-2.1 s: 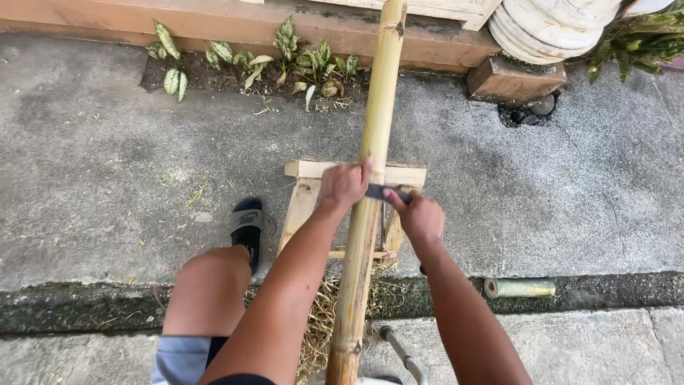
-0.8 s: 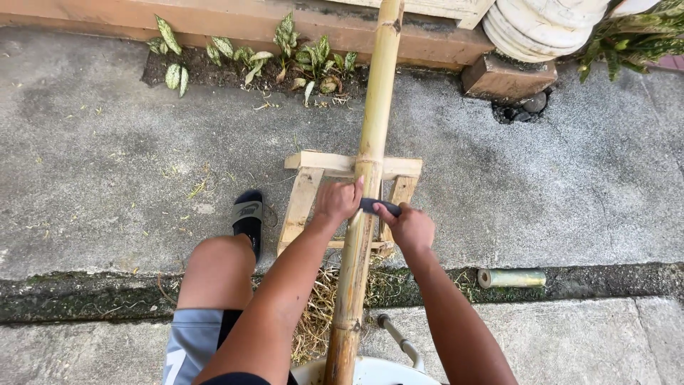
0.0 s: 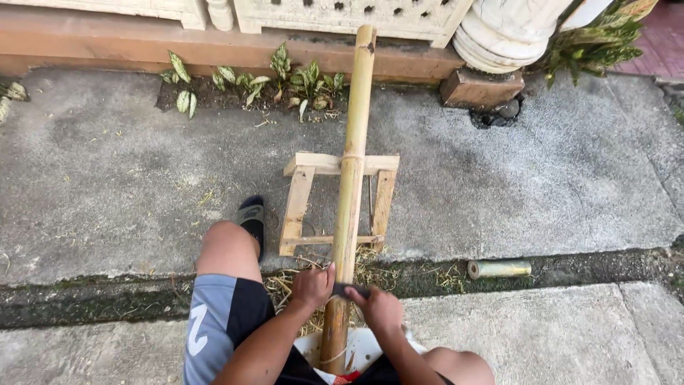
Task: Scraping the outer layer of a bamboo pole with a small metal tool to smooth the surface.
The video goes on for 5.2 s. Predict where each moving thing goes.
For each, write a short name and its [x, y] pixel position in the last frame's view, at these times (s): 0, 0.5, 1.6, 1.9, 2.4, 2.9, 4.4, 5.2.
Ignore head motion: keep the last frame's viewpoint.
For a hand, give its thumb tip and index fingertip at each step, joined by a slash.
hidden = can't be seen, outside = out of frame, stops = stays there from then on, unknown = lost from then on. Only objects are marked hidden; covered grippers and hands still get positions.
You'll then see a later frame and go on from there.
dark metal scraping knife: [349, 290] [364, 211] [365, 186] [364, 201] [360, 266] [358, 226] [357, 240] [357, 241]
left hand: [334, 266]/[325, 288] [350, 184]/[343, 204] [350, 162]/[344, 183] [350, 180]/[342, 200] [344, 240]/[338, 259] [343, 203]/[335, 222] [340, 215]/[336, 236] [340, 218]/[334, 241]
right hand: [347, 293]/[370, 303] [363, 213]/[381, 226] [363, 186]/[388, 198] [361, 202]/[385, 212] [359, 266]/[381, 278] [355, 227]/[379, 238] [356, 245]/[379, 256] [356, 241]/[379, 251]

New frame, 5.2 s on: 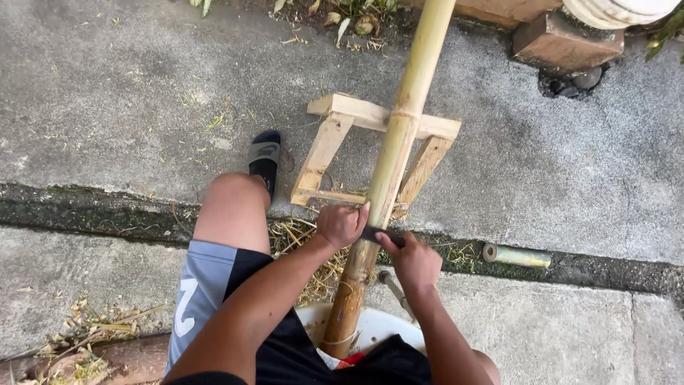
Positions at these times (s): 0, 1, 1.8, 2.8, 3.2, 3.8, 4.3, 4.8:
dark metal scraping knife: [381, 236] [376, 243] [379, 240] [367, 254] [364, 248] [357, 245] [358, 243] [361, 268]
left hand: [368, 207]/[354, 229] [362, 215]/[350, 238] [366, 208]/[352, 229] [353, 226]/[342, 249] [348, 219]/[341, 242] [342, 216]/[336, 240] [344, 213]/[337, 235] [349, 240]/[333, 266]
right hand: [380, 238]/[403, 253] [376, 246]/[401, 261] [379, 241]/[401, 254] [366, 250]/[390, 265] [363, 247]/[387, 261] [354, 250]/[378, 261] [356, 244]/[382, 257] [357, 269]/[381, 278]

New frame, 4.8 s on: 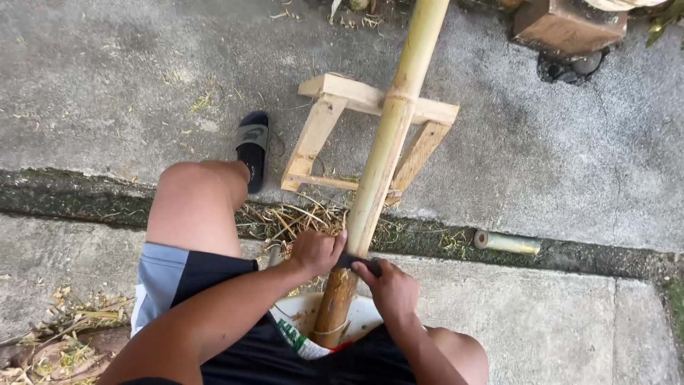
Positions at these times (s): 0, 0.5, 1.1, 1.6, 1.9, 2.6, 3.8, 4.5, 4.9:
dark metal scraping knife: [358, 263] [362, 244] [368, 258] [365, 266] [388, 215] [444, 89] [433, 100] [441, 80] [438, 84]
left hand: [345, 234]/[329, 259] [347, 211]/[335, 235] [357, 228]/[341, 252] [354, 235]/[335, 263] [379, 183]/[362, 201] [439, 52]/[414, 79] [427, 61]/[403, 88] [435, 41]/[410, 72] [427, 49]/[406, 81]
right hand: [355, 265]/[378, 274] [359, 255]/[383, 268] [367, 259]/[391, 268] [363, 269]/[387, 261] [386, 216]/[406, 232] [435, 84]/[450, 106] [426, 95]/[442, 119] [435, 77]/[457, 101] [430, 84]/[454, 104]

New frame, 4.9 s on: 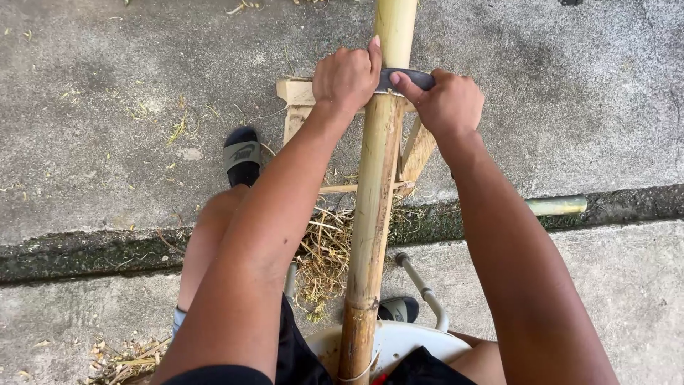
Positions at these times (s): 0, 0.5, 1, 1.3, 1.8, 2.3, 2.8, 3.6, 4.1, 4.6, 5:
dark metal scraping knife: [403, 79] [398, 96] [392, 89] [393, 74] [394, 86] [394, 74] [391, 87] [398, 61] [394, 75] [391, 68] [392, 70]
left hand: [378, 41]/[365, 83] [380, 55]/[363, 90] [366, 54]/[357, 94] [368, 35]/[361, 70] [362, 50]/[358, 85] [363, 37]/[360, 74] [359, 55]/[355, 91] [371, 30]/[364, 66] [363, 40]/[359, 70] [365, 30]/[356, 62] [364, 37]/[357, 70]
right hand: [392, 83]/[429, 96] [391, 97]/[425, 115] [382, 97]/[419, 108] [383, 74]/[424, 90] [385, 87]/[428, 98] [382, 73]/[426, 85] [379, 88]/[423, 98] [391, 68]/[434, 87] [387, 78]/[432, 95] [381, 69]/[428, 82] [385, 73]/[432, 89]

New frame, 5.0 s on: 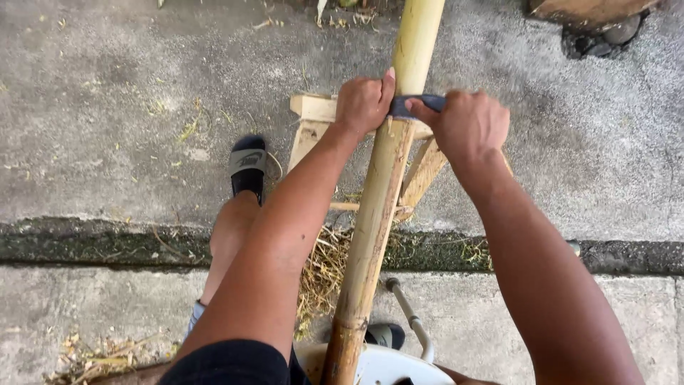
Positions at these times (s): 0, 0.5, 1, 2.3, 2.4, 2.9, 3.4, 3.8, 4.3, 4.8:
dark metal scraping knife: [416, 105] [413, 127] [383, 228] [375, 263] [380, 233] [415, 109] [392, 195] [427, 110] [409, 157] [390, 226]
left hand: [392, 70]/[381, 99] [392, 103]/[377, 128] [362, 198]/[353, 219] [360, 228]/[345, 250] [364, 203]/[355, 220] [398, 66]/[384, 99] [370, 163]/[359, 187] [414, 68]/[395, 94] [396, 120]/[376, 147] [373, 197]/[355, 222]
right hand: [410, 108]/[452, 128] [402, 139]/[446, 153] [378, 232]/[414, 247] [372, 263]/[403, 274] [377, 235]/[404, 250] [410, 109]/[443, 128] [385, 200]/[420, 215] [422, 107]/[451, 129] [400, 158]/[425, 171] [380, 228]/[405, 235]

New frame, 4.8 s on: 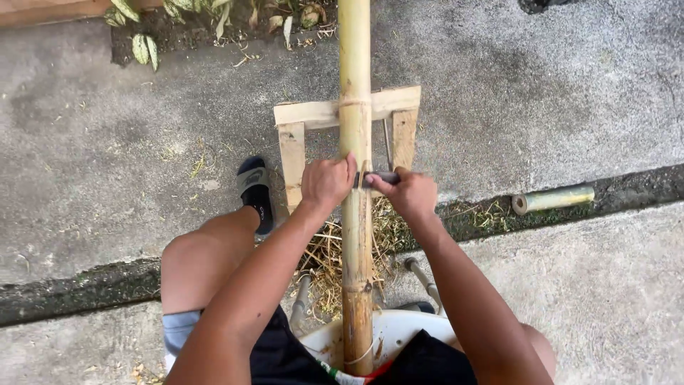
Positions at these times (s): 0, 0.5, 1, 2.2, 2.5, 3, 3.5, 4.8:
dark metal scraping knife: [376, 179] [373, 280] [370, 208] [369, 199] [371, 216] [369, 224] [369, 233] [359, 162]
left hand: [353, 155]/[345, 182] [348, 259]/[342, 275] [348, 176]/[340, 197] [345, 174]/[338, 194] [348, 192]/[341, 213] [346, 200]/[339, 222] [347, 212]/[341, 237] [333, 138]/[335, 167]
right hand: [368, 182]/[395, 186] [366, 284]/[395, 284] [364, 211]/[392, 221] [362, 205]/[394, 211] [362, 224]/[393, 227] [363, 229]/[394, 236] [365, 240]/[394, 247] [352, 167]/[387, 175]

